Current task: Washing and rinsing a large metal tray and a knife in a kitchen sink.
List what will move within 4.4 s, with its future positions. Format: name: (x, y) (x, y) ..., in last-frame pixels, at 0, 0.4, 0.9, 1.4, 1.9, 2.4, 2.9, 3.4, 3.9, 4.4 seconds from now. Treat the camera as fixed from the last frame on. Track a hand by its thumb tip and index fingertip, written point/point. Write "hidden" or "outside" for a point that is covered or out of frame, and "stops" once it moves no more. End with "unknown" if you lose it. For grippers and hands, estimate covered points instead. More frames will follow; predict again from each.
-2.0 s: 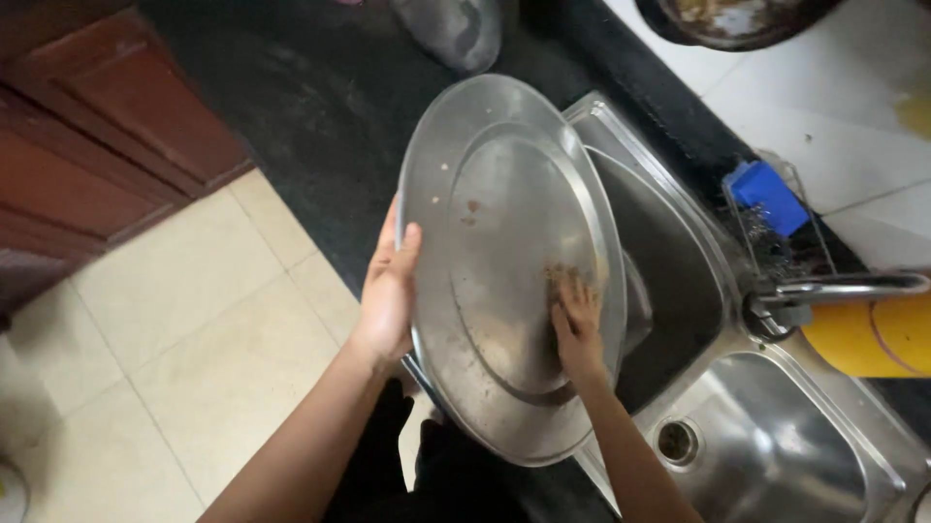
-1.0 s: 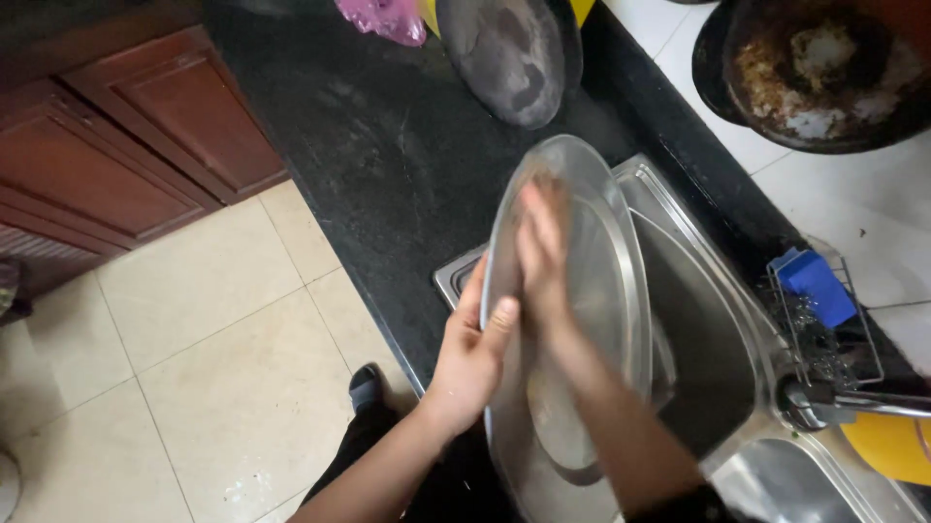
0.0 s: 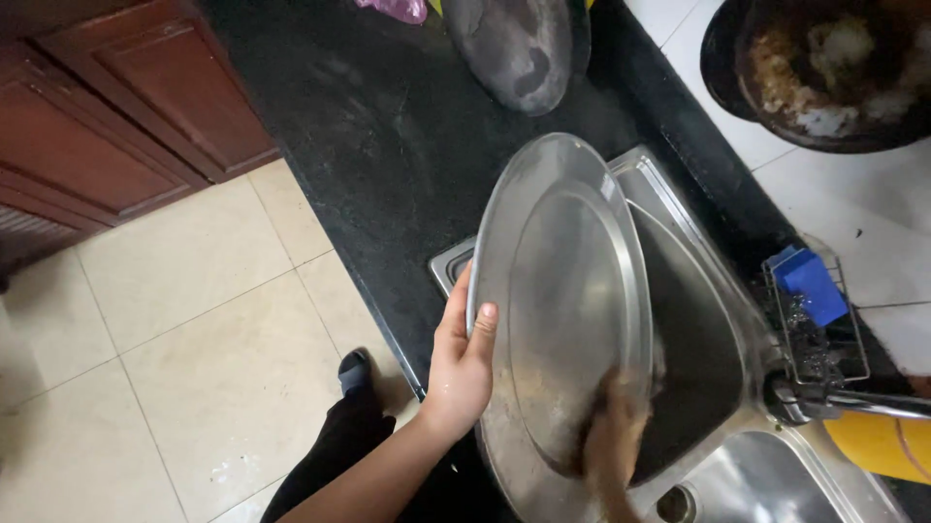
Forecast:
large round metal tray: (560, 327) (564, 319) (555, 320) (561, 331) (575, 331) (582, 343) (580, 330) (567, 317) (574, 334) (561, 319)
brown scrubbing cloth: (618, 392) (555, 132) (625, 393) (531, 192) outside (641, 508) (669, 480) (637, 228) (564, 150) (641, 394)
left hand: (489, 303)/(477, 258) (500, 295)/(488, 246) (488, 292)/(481, 248) (456, 268)/(497, 229) (501, 291)/(482, 249) (507, 297)/(492, 260) (502, 305)/(491, 269) (499, 305)/(476, 267) (489, 318)/(470, 282) (479, 308)/(472, 273)
right hand: (608, 402)/(609, 374) (558, 170)/(566, 145) (621, 391)/(634, 375) (513, 211)/(519, 174) (597, 485)/(597, 448) (560, 462)/(561, 413) (599, 455)/(600, 429) (617, 221)/(628, 200) (557, 175)/(561, 153) (617, 405)/(630, 372)

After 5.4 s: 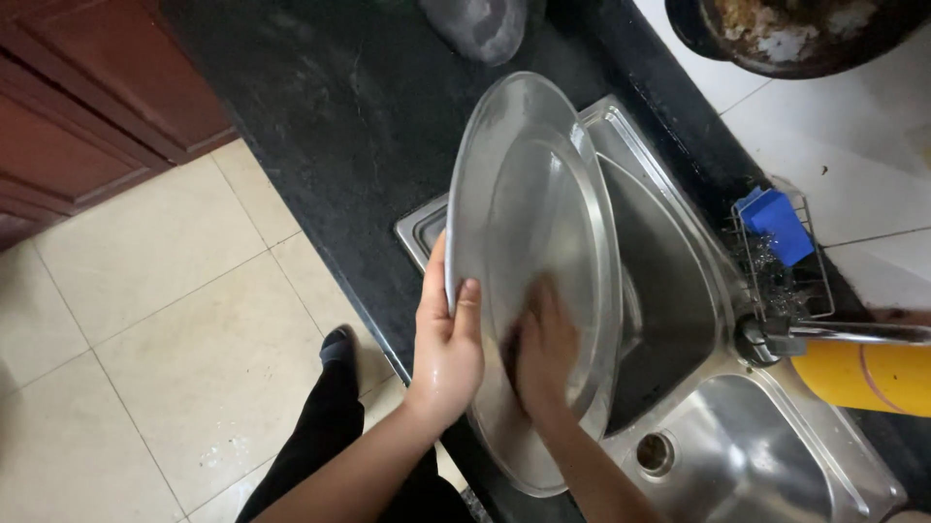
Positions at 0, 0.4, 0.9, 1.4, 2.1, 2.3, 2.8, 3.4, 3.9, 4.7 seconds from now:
large round metal tray: (534, 279) (522, 271) (534, 268) (570, 287) (559, 304) (552, 298) (542, 290) (531, 285) (529, 287) (492, 277)
brown scrubbing cloth: (543, 298) (595, 258) (600, 240) (547, 219) outside outside outside stops
left hand: (467, 276)/(445, 222) (448, 273)/(424, 222) (456, 274)/(434, 222) (505, 280)/(487, 227) (472, 287)/(470, 237) (457, 282)/(456, 242) (424, 279)/(417, 264) (414, 279)/(405, 273) (412, 280)/(410, 275) (356, 296)/(427, 314)
right hand: (534, 307)/(549, 275) (581, 261)/(586, 251) (579, 241)/(581, 224) (527, 239)/(522, 196) (657, 471)/(653, 451) (681, 474)/(677, 471) (770, 343)/(759, 335) (730, 337)/(748, 339) (617, 276)/(601, 261) (587, 335)/(597, 309)

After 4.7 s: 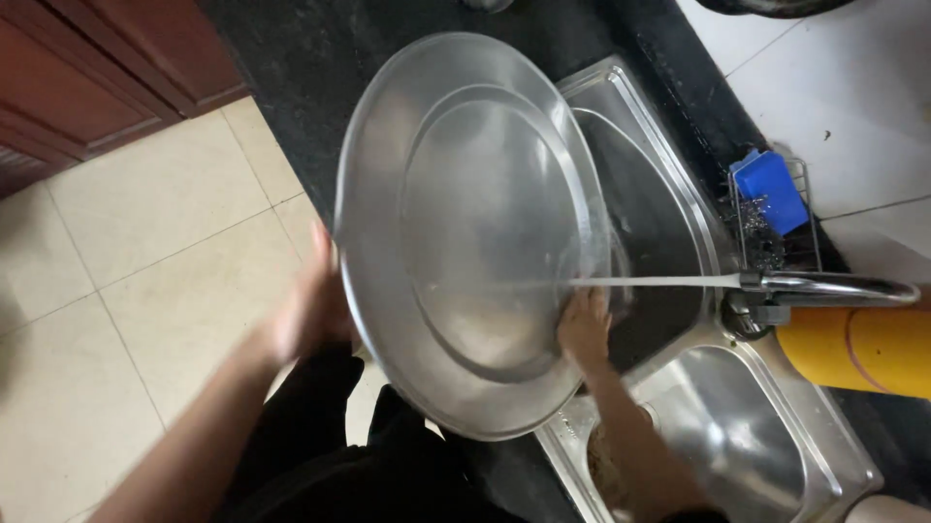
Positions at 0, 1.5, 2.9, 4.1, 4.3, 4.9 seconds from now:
left hand: (314, 207)/(398, 250) (335, 161)/(368, 191) (367, 271)/(367, 293) (361, 234)/(347, 245) (374, 243)/(360, 259) (322, 171)/(328, 185)
right hand: (573, 307)/(585, 282) (575, 229)/(589, 213) (446, 225)/(468, 194) (578, 240)/(590, 215) (585, 305)/(601, 285) (587, 259)/(613, 255)

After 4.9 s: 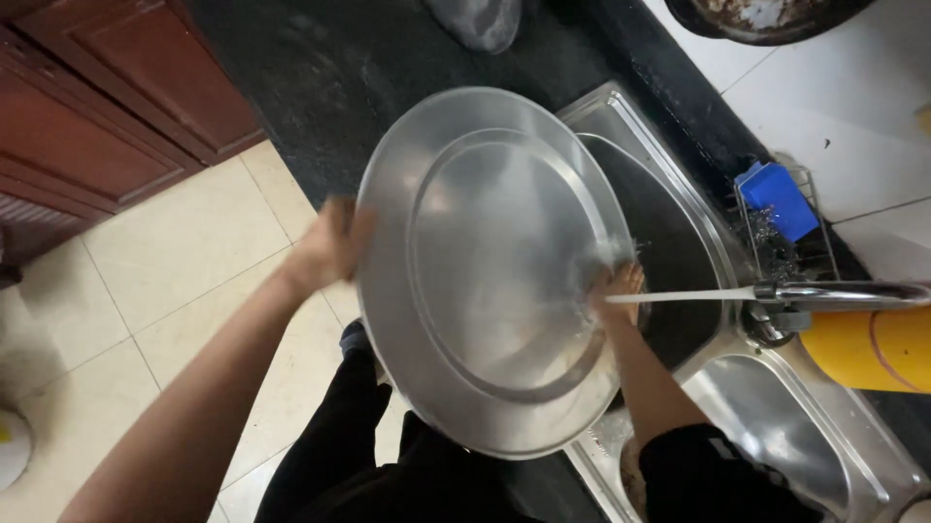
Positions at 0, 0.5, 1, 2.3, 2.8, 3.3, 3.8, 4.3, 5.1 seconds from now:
left hand: (358, 211)/(361, 222) (397, 338)/(396, 348) (400, 283)/(400, 289) (377, 327)/(389, 348) (404, 345)/(419, 336) (340, 267)/(355, 300) (400, 368)/(410, 380) (409, 222)/(417, 228) (386, 374)/(400, 367)
right hand: (605, 270)/(630, 265) (617, 304)/(645, 300) (600, 305)/(629, 299) (592, 318)/(609, 311) (600, 325)/(630, 335) (596, 311)/(635, 302) (602, 328)/(641, 339) (592, 325)/(616, 342) (594, 338)/(626, 348)

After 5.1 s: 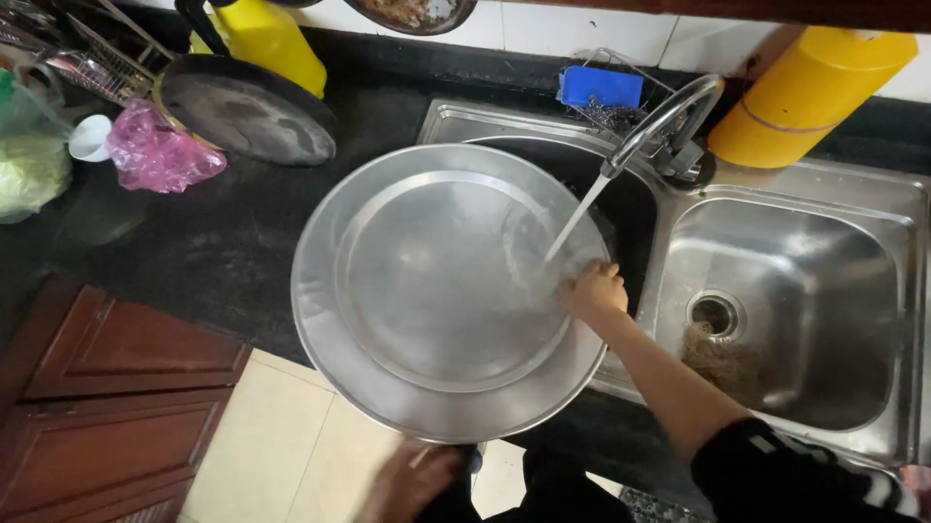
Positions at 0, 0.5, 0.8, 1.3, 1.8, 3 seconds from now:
large round metal tray: (451, 291) (425, 304) (462, 289) (425, 292) (439, 305) (561, 178)
left hand: (413, 431)/(427, 417) (239, 391)/(272, 378) (437, 440)/(446, 431) (262, 393)/(286, 376) (379, 421)/(386, 419) (582, 227)/(565, 145)
right hand: (563, 279)/(598, 265) (556, 275)/(581, 248) (564, 276)/(598, 259) (564, 267)/(576, 256) (654, 215)/(657, 224) (713, 221)/(668, 229)

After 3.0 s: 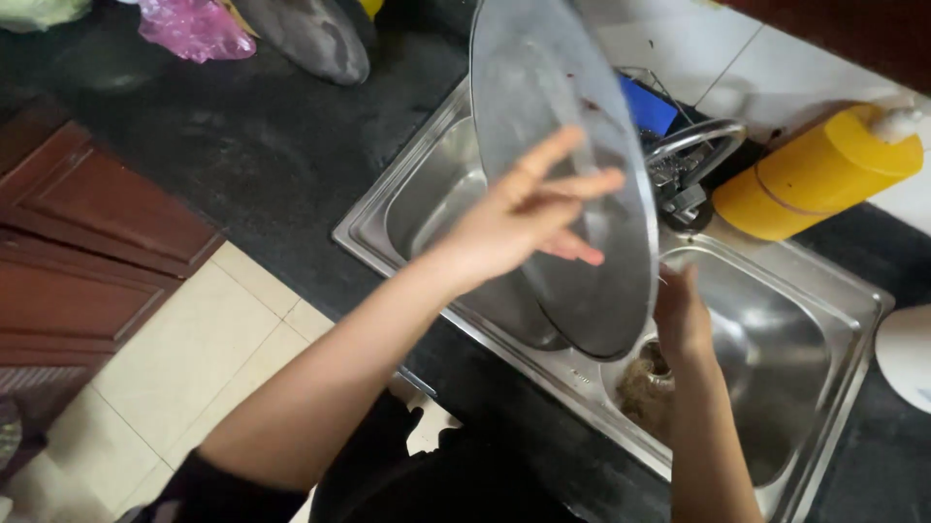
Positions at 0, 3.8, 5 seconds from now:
left hand: (571, 212)/(582, 132) outside outside
right hand: (690, 266)/(647, 262) outside outside

